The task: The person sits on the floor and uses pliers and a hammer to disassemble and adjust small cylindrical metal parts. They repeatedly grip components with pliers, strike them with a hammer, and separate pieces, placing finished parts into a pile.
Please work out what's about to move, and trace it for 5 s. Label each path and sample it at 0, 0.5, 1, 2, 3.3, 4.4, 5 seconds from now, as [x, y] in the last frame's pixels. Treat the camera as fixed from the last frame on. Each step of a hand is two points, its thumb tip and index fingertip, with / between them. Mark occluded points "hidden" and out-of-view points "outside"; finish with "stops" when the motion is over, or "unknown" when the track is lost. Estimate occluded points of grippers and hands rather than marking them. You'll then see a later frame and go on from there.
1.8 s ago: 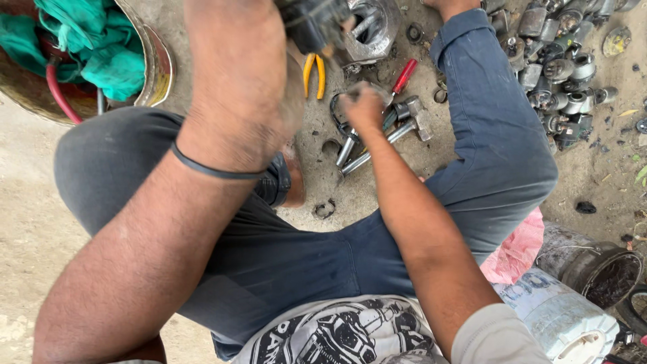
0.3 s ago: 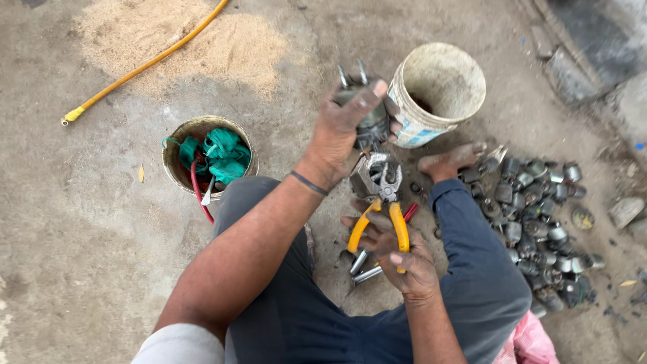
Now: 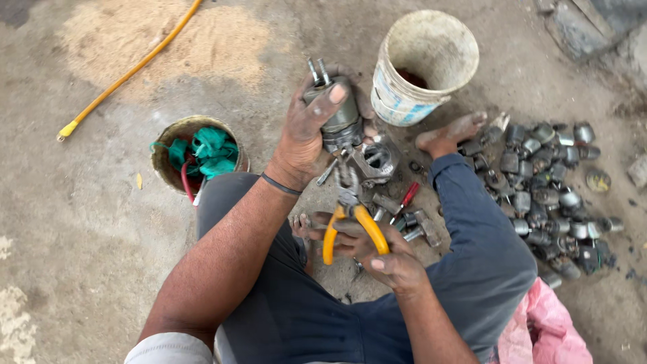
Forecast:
cylindrical metal solenoid with two studs: [336, 113] [353, 115] [351, 119] [342, 119] [341, 123] [341, 117] [344, 123]
yellow-handled pliers: [350, 209] [355, 196] [353, 196] [352, 198] [350, 199] [355, 198] [358, 202]
left hand: [339, 92]/[351, 77] [351, 89]/[361, 93] [360, 97]/[359, 91] [354, 95]/[342, 91] [356, 98]/[340, 94] [361, 103]/[341, 97] [362, 103]/[347, 97]
right hand: [377, 265]/[333, 220] [346, 238]/[337, 216] [368, 243]/[335, 219] [376, 245]/[338, 217] [366, 247]/[334, 214] [347, 235]/[338, 203] [379, 242]/[340, 220]

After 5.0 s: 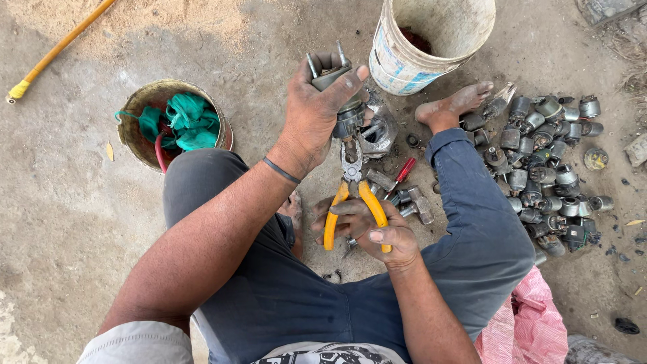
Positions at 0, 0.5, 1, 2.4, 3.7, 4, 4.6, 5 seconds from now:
cylindrical metal solenoid with two studs: [341, 98] [327, 85] [333, 93] [384, 106] [395, 117] [394, 116] [393, 119] [396, 124]
yellow-handled pliers: [353, 187] [351, 174] [343, 184] [331, 211] stops
left hand: [363, 74]/[345, 65] [360, 70]/[334, 61] [353, 65]/[335, 58] [402, 122]/[382, 83] [416, 136]/[386, 96] [416, 138]/[388, 102] [417, 138]/[390, 103] [416, 146]/[392, 101]
right hand: [377, 236]/[333, 209] [332, 224]/[335, 197] [361, 240]/[322, 203] [372, 164]/[377, 150] [400, 160]/[397, 151] [398, 160]/[399, 152] [399, 163]/[401, 148] [395, 163]/[393, 153]

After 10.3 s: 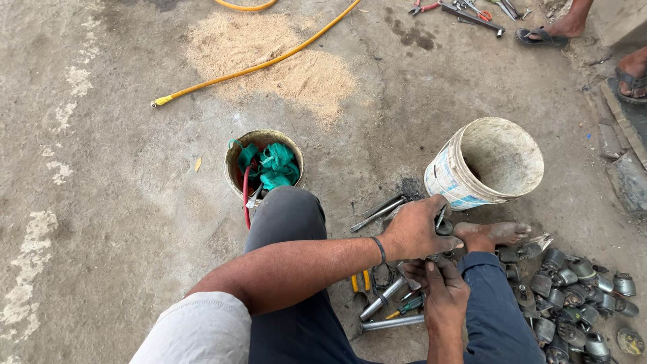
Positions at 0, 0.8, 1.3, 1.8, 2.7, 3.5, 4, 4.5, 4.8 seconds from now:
cylindrical metal solenoid with two studs: [443, 226] [443, 229] [442, 228] [442, 228] [437, 227] [436, 224] [435, 224] [425, 225] [421, 236]
left hand: [457, 249]/[443, 208] [457, 251]/[442, 216] [456, 249]/[442, 215] [457, 250]/[442, 214] [457, 244]/[439, 214] [456, 237]/[436, 210] [454, 237]/[434, 209] [451, 236]/[431, 214] [441, 240]/[420, 221]
right hand: [429, 264]/[425, 256] [429, 263]/[423, 256] [429, 264]/[424, 256] [428, 265]/[423, 258] [429, 263]/[433, 262] [436, 263]/[432, 262] [443, 265]/[431, 263] [434, 268]/[431, 266] [423, 274]/[424, 271]

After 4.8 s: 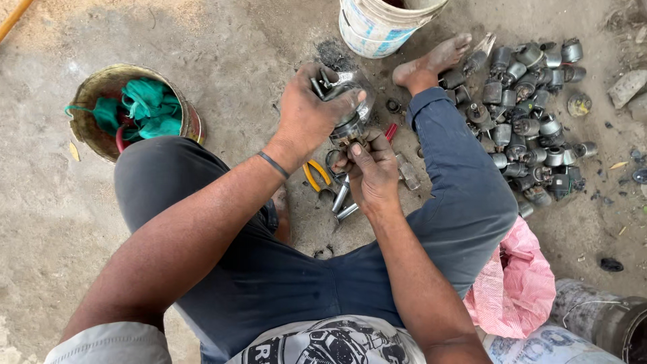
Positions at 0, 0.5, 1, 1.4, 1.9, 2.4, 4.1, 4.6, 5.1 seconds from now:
cylindrical metal solenoid with two studs: [339, 103] [339, 104] [333, 102] [337, 112] [345, 112] [353, 114] hidden hidden [301, 100]
small metal nut: hidden [355, 141] [364, 150] [345, 166] hidden hidden hidden hidden hidden
left hand: [361, 97]/[331, 85] [360, 93]/[330, 83] [347, 80]/[326, 72] [344, 79]/[339, 79] [361, 99]/[342, 78] [377, 110]/[356, 71] unknown
right hand: [357, 144]/[358, 140] [369, 139]/[363, 139] [395, 131]/[357, 132] [365, 144]/[337, 157] [346, 149]/[337, 147] [351, 157]/[343, 157] [424, 258]/[424, 254] [438, 262]/[438, 262] [434, 156]/[445, 153]

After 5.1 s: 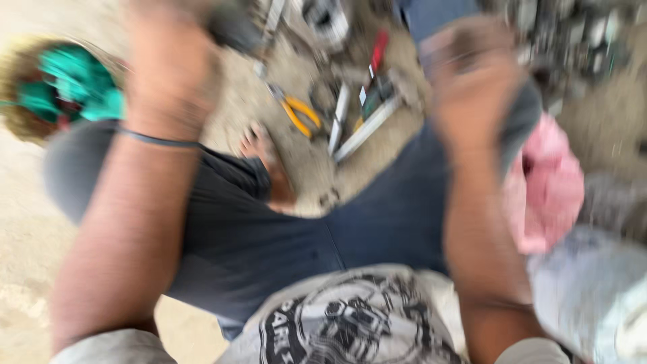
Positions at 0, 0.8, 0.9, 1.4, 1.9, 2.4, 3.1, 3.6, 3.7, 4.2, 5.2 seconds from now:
cylindrical metal solenoid with two studs: [235, 25] outside outside outside outside outside outside outside outside outside outside
yellow-handled pliers: [293, 109] [300, 107] [298, 103] [270, 116] [252, 139] [265, 128] [266, 125] [273, 118] [281, 107] [260, 126] [267, 120]
right hand: [430, 61]/[444, 54] [302, 123]/[309, 110] [298, 116]/[307, 112] [293, 189]/[253, 159] [293, 207]/[231, 171] [303, 201]/[284, 215] [300, 184]/[251, 151] [293, 178]/[258, 174] [283, 150]/[274, 132] [297, 182]/[246, 152] [293, 181]/[249, 145]

